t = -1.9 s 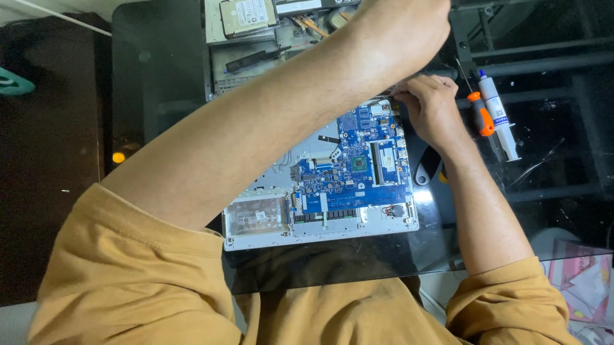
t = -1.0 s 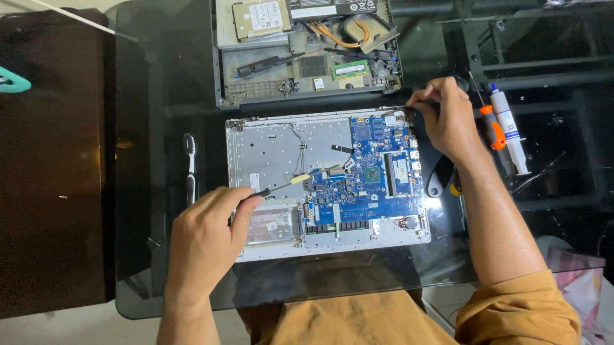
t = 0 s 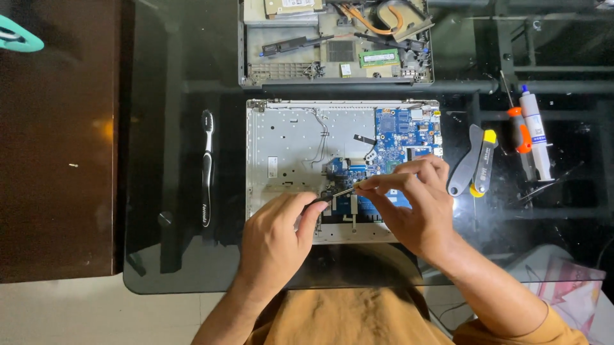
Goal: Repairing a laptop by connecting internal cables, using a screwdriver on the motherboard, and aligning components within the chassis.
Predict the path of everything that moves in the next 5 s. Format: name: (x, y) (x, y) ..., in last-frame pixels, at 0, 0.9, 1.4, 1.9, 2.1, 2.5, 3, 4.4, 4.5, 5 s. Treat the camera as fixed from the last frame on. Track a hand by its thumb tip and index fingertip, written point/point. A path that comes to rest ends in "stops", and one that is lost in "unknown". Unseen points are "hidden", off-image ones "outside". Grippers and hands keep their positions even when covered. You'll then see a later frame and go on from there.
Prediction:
thin black screwdriver with taped shaft: (343, 193) (280, 222) (344, 258) (252, 169) (240, 172) (228, 175) stops
left hand: (323, 206)/(314, 206) (282, 235)/(258, 240) (337, 246)/(325, 224) (238, 208)/(238, 192) (231, 210)/(228, 200) (225, 212)/(222, 202) (243, 206)/(232, 196) (354, 239)/(349, 223) (347, 233)/(351, 221) (352, 239)/(350, 222)
right hand: (357, 187)/(373, 187) (411, 246)/(428, 206) (383, 251)/(386, 225) (378, 248)/(388, 231) (375, 250)/(386, 233) (376, 250)/(392, 237) (376, 247)/(400, 242) (365, 278)/(393, 275) (358, 280)/(367, 253) (354, 281)/(365, 245)

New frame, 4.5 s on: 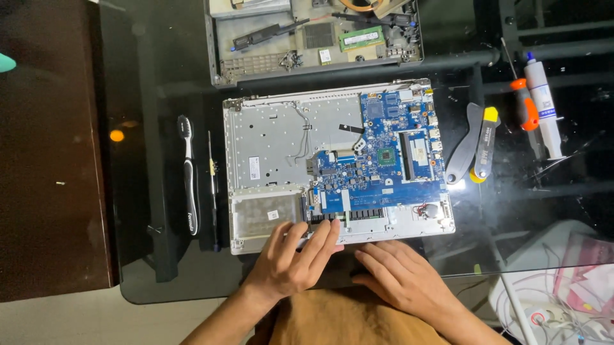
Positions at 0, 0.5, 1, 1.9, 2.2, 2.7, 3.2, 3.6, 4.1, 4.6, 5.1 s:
left hand: (333, 235)/(337, 223) (341, 240)/(336, 223) (345, 250)/(337, 223) (338, 242)/(334, 222) (337, 244)/(335, 223) (335, 244)/(334, 224) (335, 244)/(335, 222) (334, 244)/(334, 222) (327, 211)/(323, 177) (326, 199)/(319, 160) (327, 196)/(319, 164)
right hand: (354, 279)/(360, 252) (350, 280)/(358, 243) (351, 283)/(356, 247) (374, 298)/(376, 282) (444, 135)/(451, 101) (420, 102)/(418, 76) (423, 97)/(416, 77) (428, 93)/(417, 73) (444, 129)/(460, 93) (438, 170)/(440, 139) (446, 163)/(451, 141)

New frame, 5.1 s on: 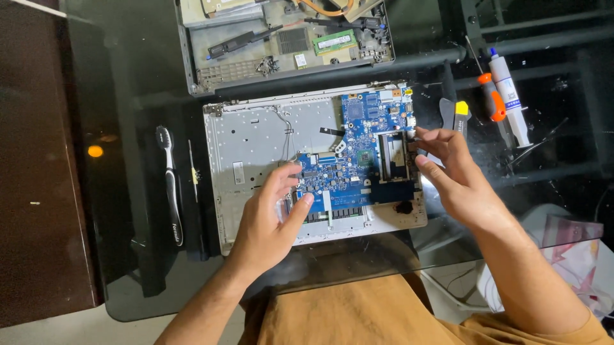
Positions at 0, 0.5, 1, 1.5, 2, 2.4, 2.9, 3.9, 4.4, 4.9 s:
thin black screwdriver with taped shaft: (197, 192) (197, 192) (197, 192) (197, 192) (197, 192) (197, 192) (194, 195) (340, 217) (344, 224) (347, 239)
blue laptop motherboard: (364, 156) (374, 165) (421, 216) (384, 258) (379, 254) stops
left hand: (309, 198)/(300, 167) (303, 198)/(290, 177) (313, 230)/(310, 229) (319, 283)/(318, 287) (310, 264)/(312, 271) (307, 266)/(310, 269) (204, 216)/(189, 205) (326, 243)/(335, 226) (325, 251)/(335, 237) (328, 259)/(339, 244)
right hand: (421, 158)/(425, 138) (431, 155)/(449, 137) (475, 215)/(475, 201) (441, 278)/(430, 268) (439, 281)/(420, 255) (447, 272)/(432, 247) (423, 260)/(409, 232) (353, 222)/(370, 187) (368, 210)/(360, 207) (381, 211)/(366, 222)

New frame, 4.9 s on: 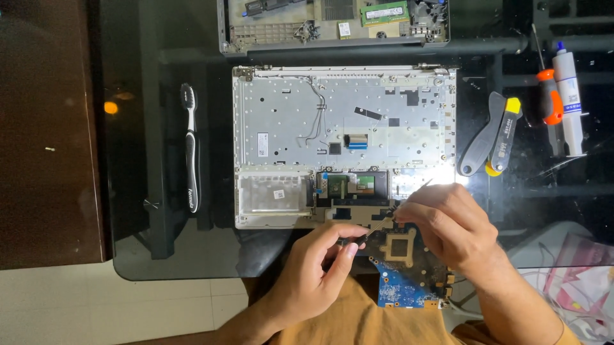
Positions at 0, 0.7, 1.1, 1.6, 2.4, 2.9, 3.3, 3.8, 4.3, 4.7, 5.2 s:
thin black screwdriver with taped shaft: (376, 228) (376, 236) (377, 234) (365, 222) (329, 178) (346, 155) (366, 160) hidden hidden hidden hidden
left hand: (353, 246)/(366, 233) (347, 251)/(362, 241) (349, 250)/(363, 239) (336, 237)/(348, 222) (300, 181)/(308, 179) (354, 150)/(338, 165) (359, 147)/(335, 176) (415, 145)/(375, 178) (422, 174)/(405, 191) (416, 157)/(403, 175) (424, 169)/(408, 186)
right hand: (420, 203)/(400, 213) (451, 192)/(444, 196) (442, 194)/(436, 195) (430, 193)/(426, 187) (419, 180)/(406, 164) (438, 178)/(411, 167) (438, 181)/(410, 166) (431, 190)/(422, 184) (415, 216)/(409, 182) (409, 229)/(401, 179) (410, 230)/(400, 173)

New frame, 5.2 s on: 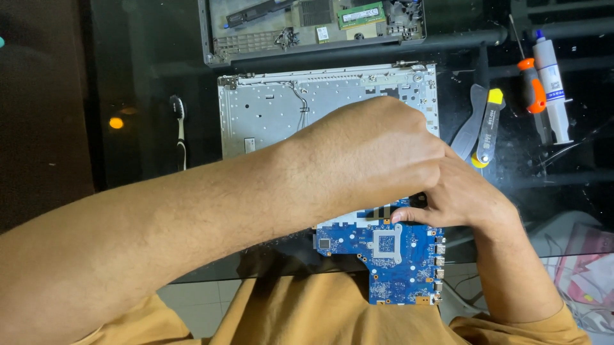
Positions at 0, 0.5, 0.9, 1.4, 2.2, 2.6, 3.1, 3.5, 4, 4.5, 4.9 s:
thin black screwdriver with taped shaft: hidden hidden hidden (340, 197) (333, 220) (334, 217) (324, 208) (327, 215) (307, 202) (320, 229) (321, 225)
left hand: (399, 161)/(384, 178) (410, 160)/(395, 174) (388, 148)/(371, 171) (324, 206)/(302, 206) (326, 230)/(300, 228) (326, 229)/(304, 224) (304, 222)/(291, 216) (309, 226)/(296, 221) (282, 217)/(272, 213) (280, 239)/(276, 231) (282, 235)/(278, 230)
right hand: (394, 222)/(383, 167) (391, 222)/(416, 188) (391, 224)/(386, 174) (398, 194)/(408, 179) (371, 216)/(363, 209) (374, 213)/(364, 207) (390, 200)/(394, 209) (364, 209)/(375, 214) (416, 201)/(424, 204) (403, 216)/(424, 203) (401, 214)/(415, 206)

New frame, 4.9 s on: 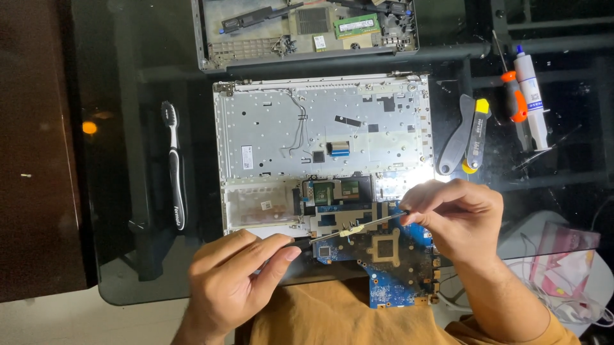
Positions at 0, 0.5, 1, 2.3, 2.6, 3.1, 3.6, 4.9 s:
thin black screwdriver with taped shaft: (330, 236) (322, 233) (322, 226) (322, 227) (322, 227) (321, 232) (321, 233) (324, 239)
left hand: (291, 248)/(286, 242) (291, 245)/(281, 232) (293, 239)/(284, 226) (292, 243)/(283, 231) (290, 243)/(281, 232) (284, 245)/(276, 247) (291, 249)/(281, 242) (291, 253)/(284, 250)
right hand: (407, 222)/(420, 214) (395, 221)/(405, 217) (387, 223)/(397, 199) (395, 209)/(408, 195) (397, 209)/(409, 199) (397, 214)/(406, 213) (393, 220)/(404, 202) (398, 232)/(417, 192)

